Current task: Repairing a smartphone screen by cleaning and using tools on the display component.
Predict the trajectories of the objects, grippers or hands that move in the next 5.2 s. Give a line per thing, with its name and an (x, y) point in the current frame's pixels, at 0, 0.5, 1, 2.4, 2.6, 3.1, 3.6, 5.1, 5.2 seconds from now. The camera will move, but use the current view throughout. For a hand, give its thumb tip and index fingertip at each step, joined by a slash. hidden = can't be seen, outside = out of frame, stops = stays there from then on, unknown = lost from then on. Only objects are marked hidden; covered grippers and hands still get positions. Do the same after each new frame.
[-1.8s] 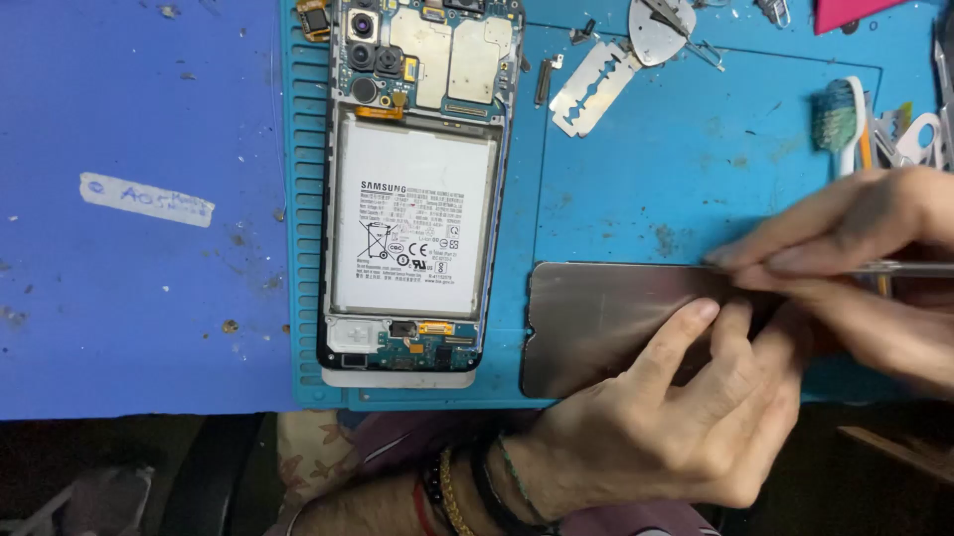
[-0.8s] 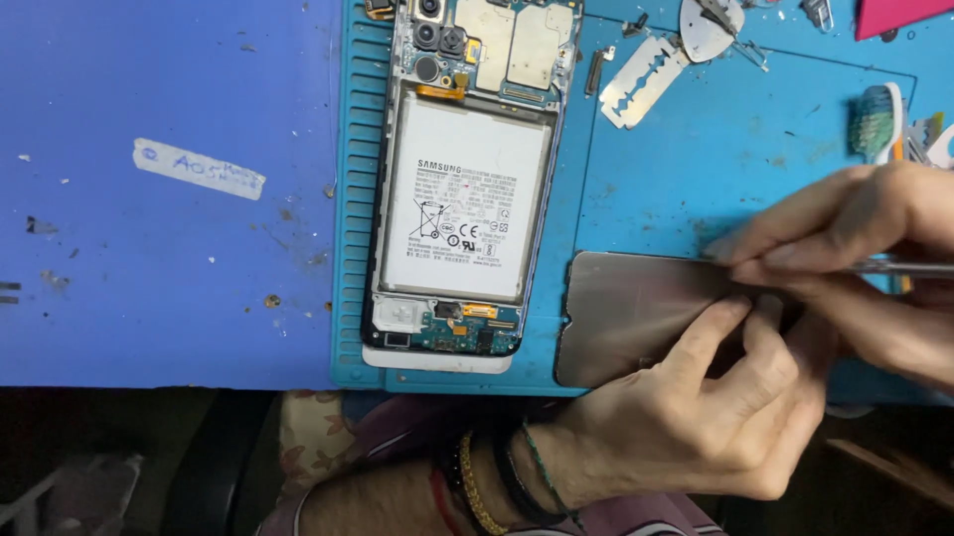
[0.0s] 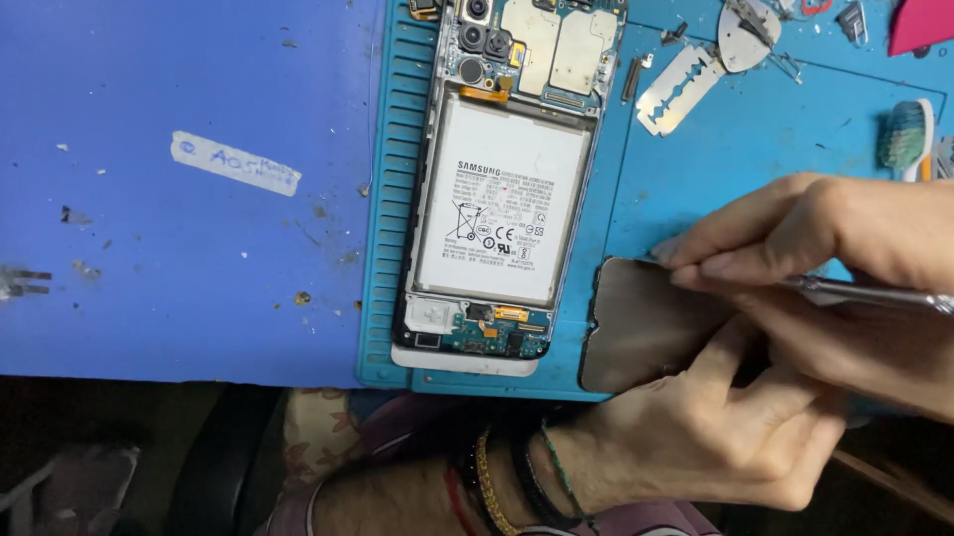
phone display panel with orange flex cable: (723, 331) (727, 333) (734, 339) (760, 336) stops
thin metal pry tool: (835, 290) (888, 291) outside (900, 295) (931, 297) (884, 301) (878, 298) (875, 298) (870, 293)
left hand: (818, 369)/(840, 340) (823, 406)/(830, 367) (759, 393)/(769, 375) (773, 387)/(770, 401) (779, 383)/(767, 402) (779, 392)/(764, 414) (785, 392)/(764, 416) (775, 391)/(762, 407) (786, 397)/(767, 412)
right hand: (721, 282)/(695, 293) (782, 285)/(804, 297) (834, 298)/(819, 307) (815, 310)/(783, 287) (818, 291)/(790, 286) (770, 291)/(822, 281) (749, 297)/(818, 293) (767, 301)/(751, 290) (761, 307)/(801, 272)

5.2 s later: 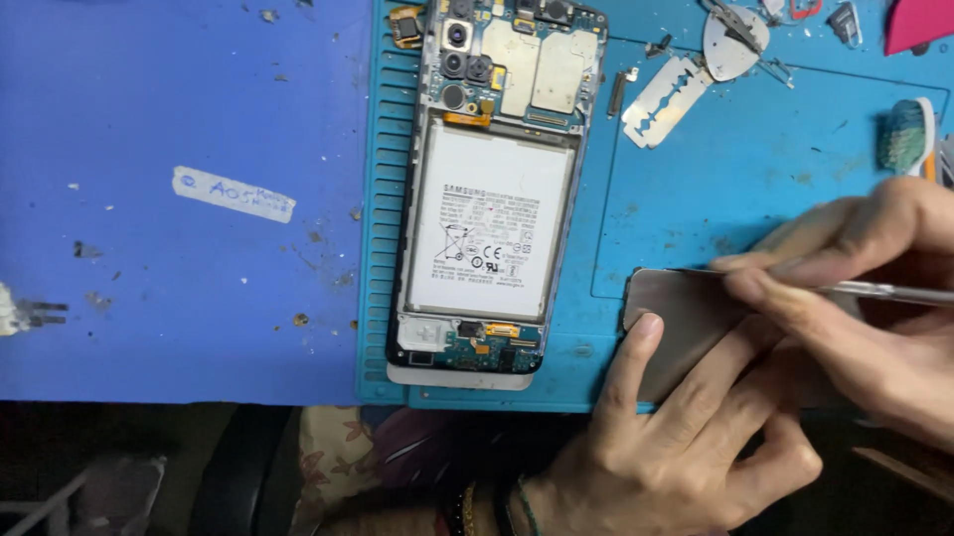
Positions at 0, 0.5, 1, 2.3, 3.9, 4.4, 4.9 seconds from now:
phone display panel with orange flex cable: (754, 338) (760, 341) (756, 341) (760, 353) (774, 354) (772, 355) (815, 398)
thin metal pry tool: (872, 290) (908, 297) (892, 298) hidden hidden outside outside
left hand: (785, 400)/(765, 416) (784, 397)/(770, 410) (785, 398)/(767, 418) (786, 386)/(781, 417) (800, 386)/(803, 414) (795, 383)/(809, 413) (826, 485)/(867, 470)
right hand: (761, 307)/(800, 270) (780, 285)/(837, 292) (743, 301)/(810, 306) (869, 374)/(816, 318) (887, 365)/(846, 318) (903, 286)/(874, 315) outside

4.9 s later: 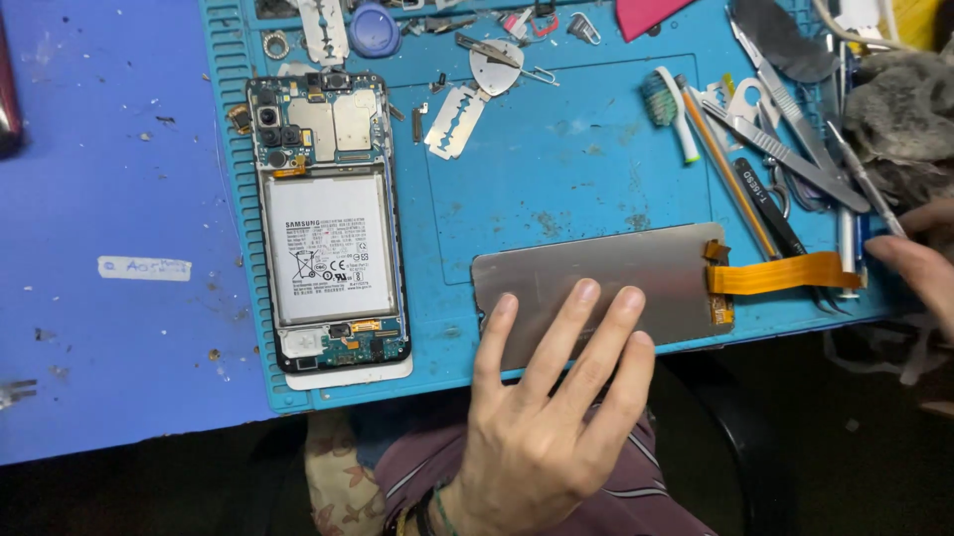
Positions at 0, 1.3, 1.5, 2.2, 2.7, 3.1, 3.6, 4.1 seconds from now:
phone display panel with orange flex cable: (602, 298) (675, 426) (661, 499) (619, 526) (613, 533) outside outside outside
dirty grey cleaning cloth: (906, 116) (906, 116) (906, 116) (929, 52) (585, 119) (801, 396) (649, 302) (755, 421)
left hand: (633, 365)/(642, 340) outside/(469, 380) (596, 531)/(546, 385) outside/(626, 516) outside/(607, 520) outside outside outside
right hand: (882, 243)/(894, 230) (791, 357)/(773, 365) (763, 441)/(758, 441) outside (708, 184)/(625, 153) (877, 413)/(842, 416) (762, 401)/(667, 382) (830, 472)/(823, 483)

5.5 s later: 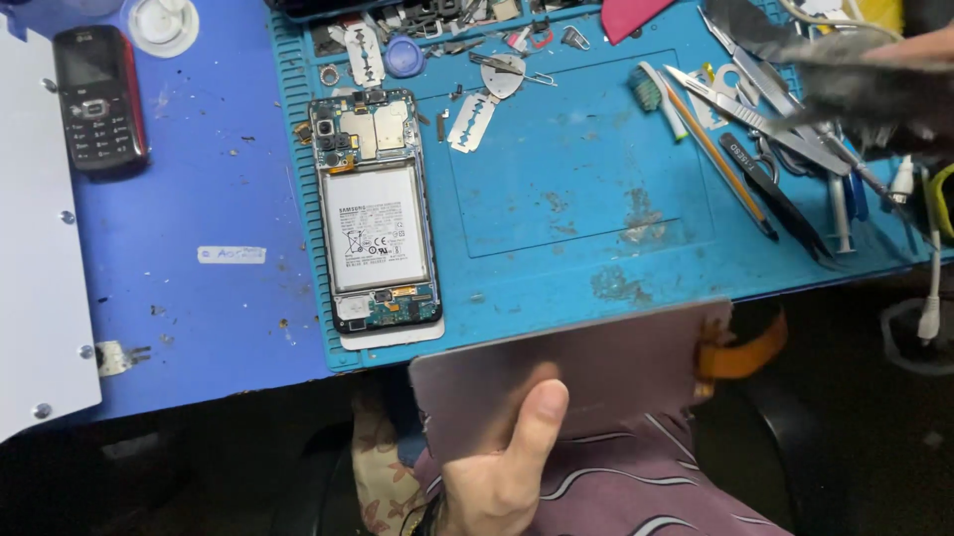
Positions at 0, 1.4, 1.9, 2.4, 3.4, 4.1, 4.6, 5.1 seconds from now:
phone display panel with orange flex cable: (574, 384) (596, 406) (588, 379) (658, 308) (552, 289) (538, 286) (535, 291) (538, 296)
thin metal pry tool: (835, 147) (835, 147) (835, 147) (835, 147) (835, 147) (835, 147) (759, 154) (703, 160)
dirty grey cleaning cloth: (872, 97) hidden (837, 111) (829, 87) (857, 45) (793, 71) stops
flat-handled steel scalpel: (763, 124) (763, 124) (763, 124) (763, 124) (763, 124) (760, 121) (738, 114) (738, 114)
left hand: (553, 405)/(536, 368) (574, 386)/(586, 337) (602, 353)/(592, 351) (561, 326)/(553, 315) (570, 300)/(586, 269) (561, 292)/(569, 264) (556, 293)/(565, 265) (566, 300)/(577, 262)

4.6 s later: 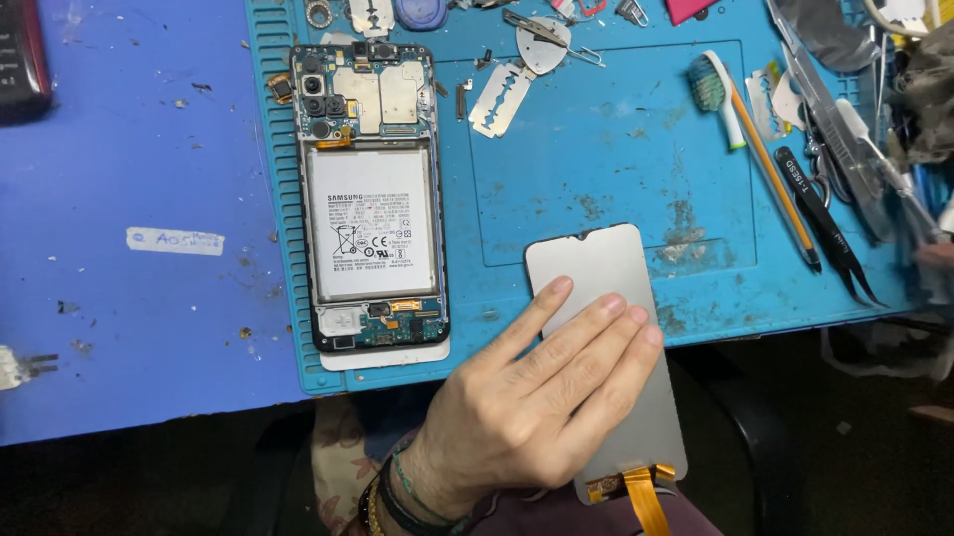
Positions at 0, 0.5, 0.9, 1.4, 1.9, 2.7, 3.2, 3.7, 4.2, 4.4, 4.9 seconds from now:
phone display panel with orange flex cable: (605, 360) (604, 362) (591, 348) (583, 342) (585, 339) (578, 335) (576, 337) (580, 343) stops
thin metal pry tool: (894, 191) (944, 242) hidden (710, 190) (479, 97) (454, 132) (427, 120) (540, 156) (471, 129) (467, 144) (423, 133)
left hand: (631, 363)/(653, 336) (636, 367)/(668, 333) (622, 358)/(642, 314) (624, 336)/(640, 301) (634, 331)/(629, 309) (618, 325)/(618, 306) (612, 325)/(617, 310) (619, 330)/(622, 312) (613, 338)/(619, 307) (611, 345)/(621, 309) (610, 348)/(622, 310)

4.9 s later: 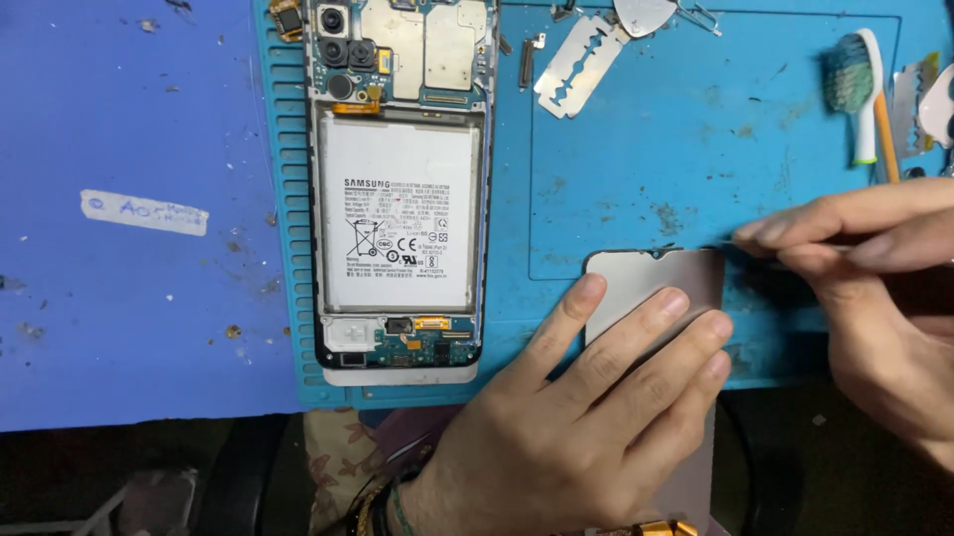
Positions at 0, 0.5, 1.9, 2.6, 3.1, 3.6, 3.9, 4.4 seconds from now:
phone display panel with orange flex cable: (650, 393) (651, 396) (655, 401) (635, 295) (624, 232) (629, 251) (625, 257) (669, 401)
thin metal pry tool: (865, 250) (853, 280) (877, 272) outside outside outside outside outside
right hand: (803, 238)/(856, 243) (772, 272)/(776, 266) (808, 262)/(874, 254) (820, 178)/(901, 172) (828, 216)/(885, 221) (831, 230)/(901, 238) (820, 236)/(885, 244) (809, 271)/(898, 276)

